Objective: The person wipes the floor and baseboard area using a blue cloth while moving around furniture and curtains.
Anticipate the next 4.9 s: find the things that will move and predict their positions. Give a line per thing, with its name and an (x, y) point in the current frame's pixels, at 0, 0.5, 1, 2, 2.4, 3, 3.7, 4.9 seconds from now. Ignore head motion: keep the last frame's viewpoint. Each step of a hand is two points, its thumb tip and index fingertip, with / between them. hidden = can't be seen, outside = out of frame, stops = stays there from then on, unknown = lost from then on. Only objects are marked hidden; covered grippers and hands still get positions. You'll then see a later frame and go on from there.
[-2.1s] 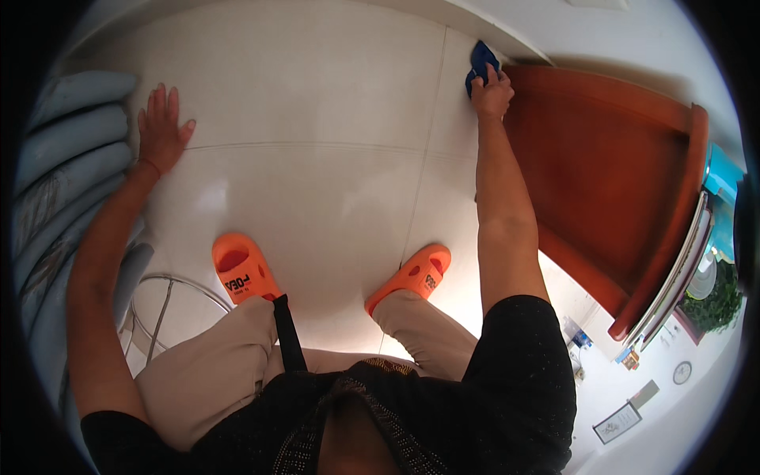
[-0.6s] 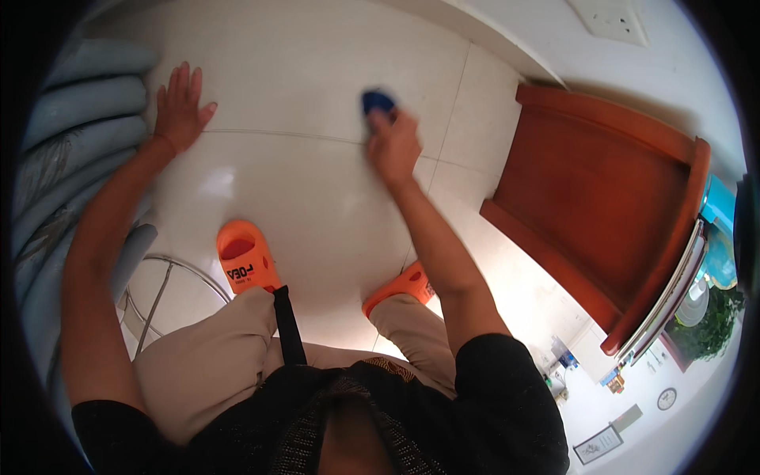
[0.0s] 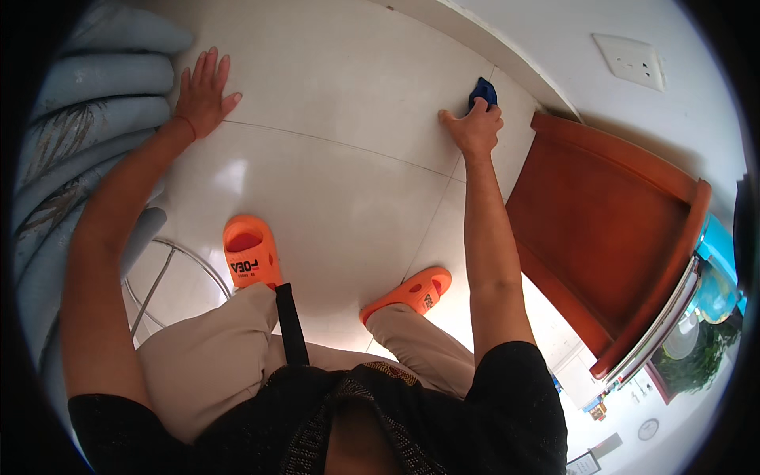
blue cloth: (482, 96) (482, 101) (509, 92) (353, 58) outside (401, 114) (206, 1) (429, 36)
left hand: (229, 94)/(224, 58) (230, 93)/(225, 57) (236, 100)/(228, 60) (352, 83)/(342, 57) (245, 2)/outside (379, 99)/(397, 93) (209, 16)/(206, 3) (412, 47)/(422, 39)
right hand: (454, 116)/(482, 103) (467, 118)/(480, 101) (494, 92)/(502, 91) (378, 68)/(359, 54) (468, 161)/(485, 163) (462, 160)/(483, 159) (461, 166)/(482, 164) (453, 155)/(478, 155)

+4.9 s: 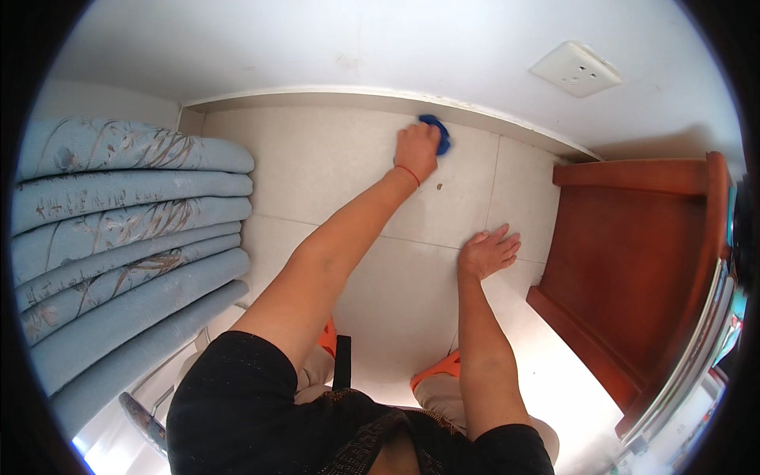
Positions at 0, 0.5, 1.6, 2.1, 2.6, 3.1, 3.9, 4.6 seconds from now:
blue cloth: (436, 134) (475, 172) (495, 279) (294, 149) (412, 312) (449, 238) (389, 244) (340, 249)
left hand: (425, 148)/(431, 139) (454, 179)/(473, 173) (480, 281)/(492, 280) (293, 170)/(291, 153) (405, 293)/(415, 291) (430, 239)/(440, 240) (320, 250)/(307, 224) (328, 251)/(314, 225)

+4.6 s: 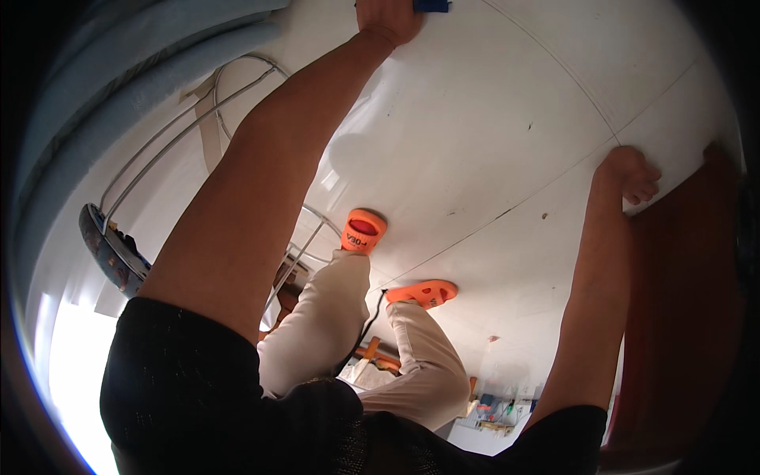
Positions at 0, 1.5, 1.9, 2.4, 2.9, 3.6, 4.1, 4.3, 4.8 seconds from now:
blue cloth: (431, 6) (311, 67) (360, 134) (369, 76) (345, 129) (533, 274) (388, 187) (416, 216) (575, 275)
left hand: (410, 4)/outside (317, 88)/(305, 75) (351, 136)/(348, 123) (372, 98)/(373, 85) (358, 148)/(339, 121) (330, 169)/(331, 159) (338, 168)/(342, 158) (318, 161)/(321, 151) (363, 146)/(357, 127)
right hand: (643, 159)/(643, 166) (507, 271)/(517, 257) (484, 293)/(495, 279) (488, 290)/(495, 278) (444, 281)/(453, 261) (524, 276)/(535, 273) (385, 202)/(385, 198) (417, 231)/(416, 226) (565, 277)/(584, 283)

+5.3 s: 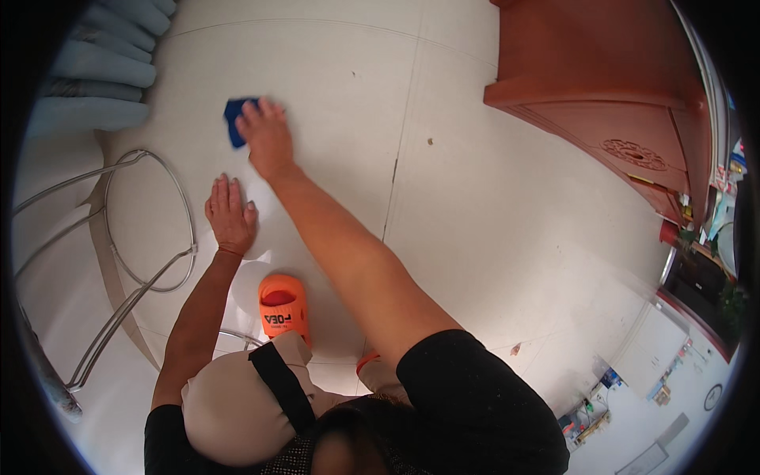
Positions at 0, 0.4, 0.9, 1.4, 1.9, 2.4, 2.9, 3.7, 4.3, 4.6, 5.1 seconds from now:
blue cloth: (241, 121) (541, 244) (306, 140) (440, 158) (361, 242) (535, 208) (468, 137) (529, 201) (551, 233) (530, 180) (435, 72)
left hand: (249, 205)/(234, 180) (247, 201)/(234, 176) (246, 202)/(233, 178) (231, 207)/(222, 184) (238, 199)/(230, 177) (231, 201)/(222, 179) (228, 201)/(220, 178) (236, 200)/(227, 177) (248, 191)/(240, 169) (236, 201)/(227, 178) (239, 190)/(227, 169)
right hand: (251, 133)/(240, 120) (529, 246)/(543, 243) (316, 167)/(310, 135) (444, 179)/(447, 157) (378, 265)/(367, 252) (531, 226)/(543, 209) (475, 153)/(470, 138) (532, 224)/(535, 199) (547, 243)/(551, 228) (534, 199)/(536, 175) (439, 85)/(440, 67)

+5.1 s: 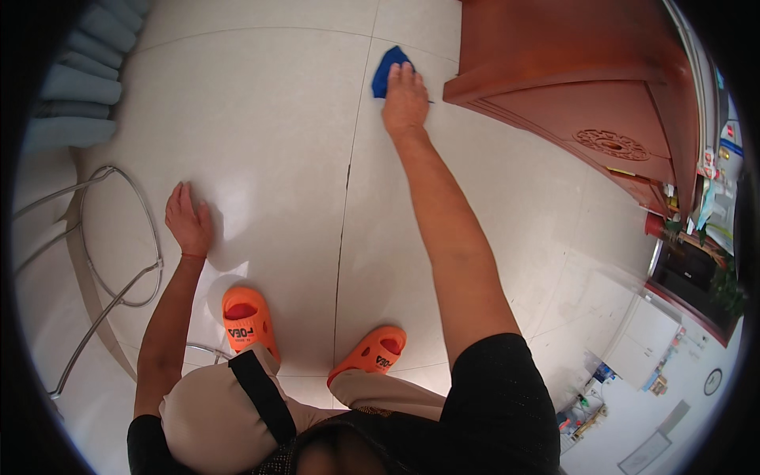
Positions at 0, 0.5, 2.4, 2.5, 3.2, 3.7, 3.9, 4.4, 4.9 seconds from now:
blue cloth: (392, 72) (523, 338) (308, 24) (307, 11) (379, 97) (378, 5) (241, 110) (427, 9) (226, 49)
left hand: (199, 204)/(186, 183) (186, 123)/(169, 116) (185, 129)/(167, 121) (186, 127)/(169, 120) (185, 127)/(169, 118) (184, 129)/(167, 120) (182, 131)/(167, 120) (184, 129)/(169, 118) (191, 133)/(175, 119)
right hand: (396, 86)/(397, 66) (525, 333)/(527, 329) (298, 44)/(301, 18) (297, 29)/(300, 6) (375, 121)/(376, 96) (368, 1)/(366, 8) (226, 108)/(217, 102) (431, 5)/(440, 0) (210, 52)/(200, 45)

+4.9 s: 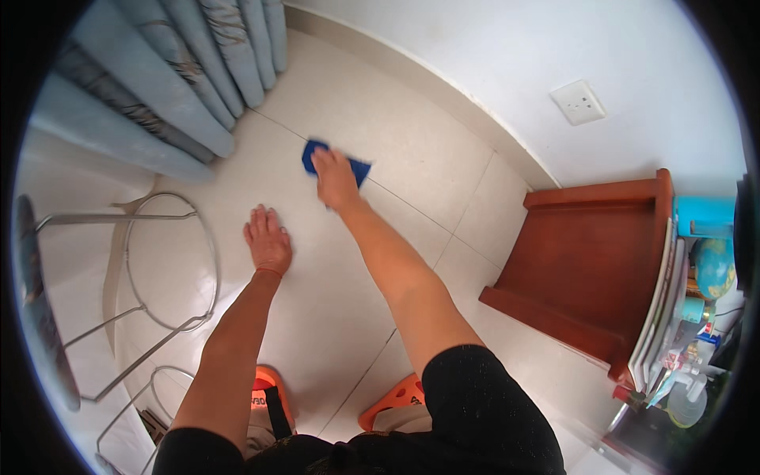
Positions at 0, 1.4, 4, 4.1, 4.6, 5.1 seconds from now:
blue cloth: (334, 164) (362, 257) stops
round metal stool with floral cushion: (140, 418) (140, 418) (140, 418) outside outside (154, 474)

